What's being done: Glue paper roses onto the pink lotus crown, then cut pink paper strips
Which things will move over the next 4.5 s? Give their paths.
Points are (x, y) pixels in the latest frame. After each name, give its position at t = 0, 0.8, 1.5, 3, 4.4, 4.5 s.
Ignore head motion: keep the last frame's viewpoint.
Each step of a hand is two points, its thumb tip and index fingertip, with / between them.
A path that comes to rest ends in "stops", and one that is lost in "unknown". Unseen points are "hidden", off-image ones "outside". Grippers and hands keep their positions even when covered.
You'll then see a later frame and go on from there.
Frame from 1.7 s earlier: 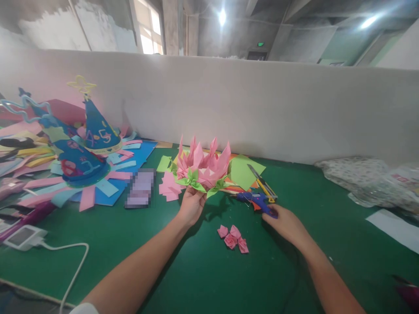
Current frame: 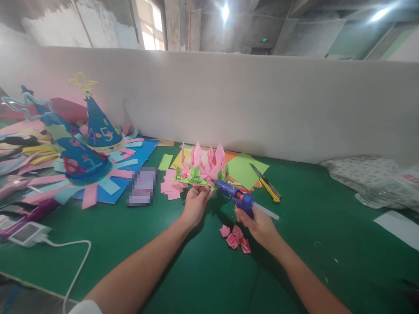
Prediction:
blue hot glue gun: (238, 196) (233, 203) (259, 187) (257, 193) stops
pink paper rose: (238, 232) (238, 232) (238, 232) (238, 232) (238, 232) (227, 208)
right hand: (236, 208)/(236, 213) (233, 214)/(234, 211) (260, 192)/(257, 195) (238, 215)/(236, 219) (236, 203)/(231, 205) (234, 202)/(229, 204)

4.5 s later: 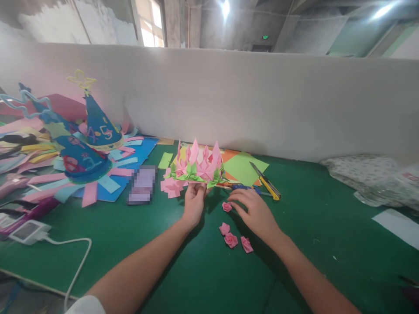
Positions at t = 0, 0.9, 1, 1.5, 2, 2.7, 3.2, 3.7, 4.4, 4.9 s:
blue hot glue gun: (244, 188) (244, 188) (244, 188) (244, 188) (244, 188) (244, 188) (244, 188) (244, 188) (244, 188) (252, 196)
pink paper rose: (227, 207) (224, 185) (219, 181) (212, 178) (210, 175) (208, 175) (208, 175) (208, 175) (200, 179) (197, 173)
left hand: (206, 182)/(203, 182) (208, 184)/(206, 183) (208, 184)/(206, 183) (210, 184)/(209, 184) (211, 185)/(211, 183) (211, 185)/(212, 182) (212, 185)/(213, 182) (213, 185)/(212, 183) (210, 184)/(204, 175) (219, 191)/(203, 178)
right hand: (234, 201)/(229, 202) (231, 187)/(229, 191) (224, 181)/(223, 184) (215, 178)/(216, 183) (212, 180)/(211, 183) (212, 181)/(209, 184) (211, 182)/(208, 183) (211, 180)/(209, 183) (245, 188)/(245, 190) (253, 207)/(261, 210)

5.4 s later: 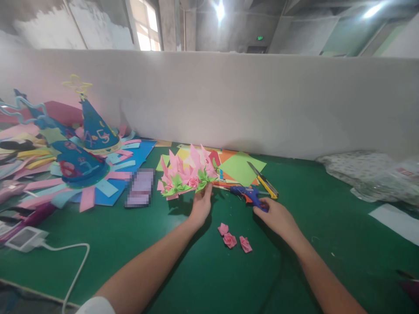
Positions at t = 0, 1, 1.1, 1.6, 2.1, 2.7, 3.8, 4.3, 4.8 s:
pink paper lotus crown: (189, 173) (196, 171) (197, 171) (210, 168) (209, 166) (209, 166) (208, 168) (201, 165) (201, 166)
blue hot glue gun: (252, 196) (269, 180) (273, 181) (254, 197) (244, 201) (243, 200) (261, 184) (251, 193) (250, 196)
pink paper rose: (192, 181) (183, 182) (182, 182) hidden hidden hidden hidden hidden hidden
right hand: (256, 207)/(257, 205) (264, 196)/(268, 209) (264, 198)/(269, 213) (248, 208)/(250, 218) (240, 211)/(238, 207) (240, 210)/(241, 212) (260, 195)/(256, 199) (252, 200)/(259, 201) (240, 233)/(239, 239)

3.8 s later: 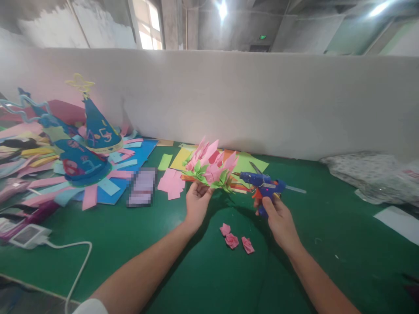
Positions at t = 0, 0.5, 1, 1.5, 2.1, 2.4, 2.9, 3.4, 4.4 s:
blue hot glue gun: (264, 185) (253, 193) (258, 214) stops
pink paper rose: (232, 241) (232, 241) (232, 241) (232, 241) (216, 182) (215, 180) (214, 178) stops
right hand: (263, 196)/(258, 200) (254, 200)/(261, 201) (242, 233)/(241, 240) (229, 236)/(234, 247) (225, 184)/(224, 187) (219, 183)/(218, 186) (219, 185)/(215, 184) (218, 186)/(213, 185) (215, 188)/(211, 187)

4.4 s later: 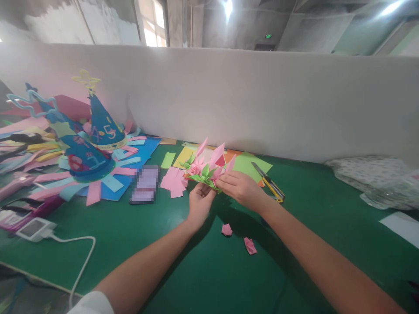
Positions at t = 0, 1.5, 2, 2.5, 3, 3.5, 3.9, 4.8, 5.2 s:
pink paper lotus crown: (209, 167) (209, 168) (204, 167) (200, 168) (200, 167) (201, 163) (189, 172) (213, 169) (212, 168)
blue hot glue gun: (264, 219) (264, 219) (264, 219) (264, 219) (264, 219) (257, 198) (261, 190) (268, 187) (248, 202)
pink paper rose: (217, 175) (217, 177) (211, 174) (206, 181) (189, 175) hidden hidden hidden hidden
left hand: (220, 188)/(215, 181) (223, 190)/(218, 183) (222, 190)/(209, 178) (219, 186)/(211, 176) (204, 179)/(201, 178) (204, 179)/(194, 175) (212, 181)/(204, 173) (218, 183)/(212, 174) (222, 187)/(216, 184)
right hand: (219, 187)/(215, 186) (222, 188)/(217, 189) (218, 184)/(210, 184) (244, 181)/(236, 178) (247, 205)/(240, 204) (257, 209)/(265, 210) (260, 201)/(262, 200) (259, 200)/(266, 215) (247, 211)/(244, 204)

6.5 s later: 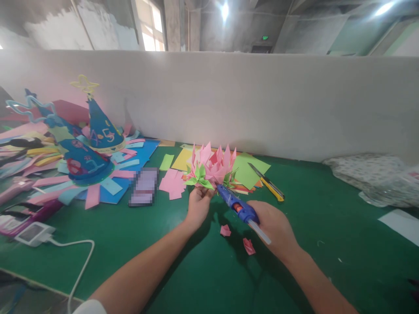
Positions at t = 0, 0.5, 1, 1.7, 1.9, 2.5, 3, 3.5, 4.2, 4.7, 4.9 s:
blue hot glue gun: (240, 206) (239, 207) (269, 192) (250, 193) (249, 194) (252, 199) stops
pink paper rose: (225, 230) (225, 230) (225, 230) (225, 230) (225, 230) (227, 233) (224, 224) (218, 201) (212, 196) stops
left hand: (219, 187)/(216, 186) (222, 192)/(217, 192) (219, 188)/(215, 187) (208, 182)/(203, 181) (208, 181)/(203, 181) (212, 183)/(205, 185) (214, 185)/(209, 184) (215, 187)/(209, 186) (209, 185)/(203, 189) stops
right hand: (247, 213)/(244, 211) (247, 214)/(242, 209) (262, 201)/(262, 199) (253, 197)/(257, 199) (253, 198)/(257, 200) (227, 236)/(229, 235) (227, 224)/(225, 225) (221, 201)/(214, 200) (217, 199)/(217, 199) stops

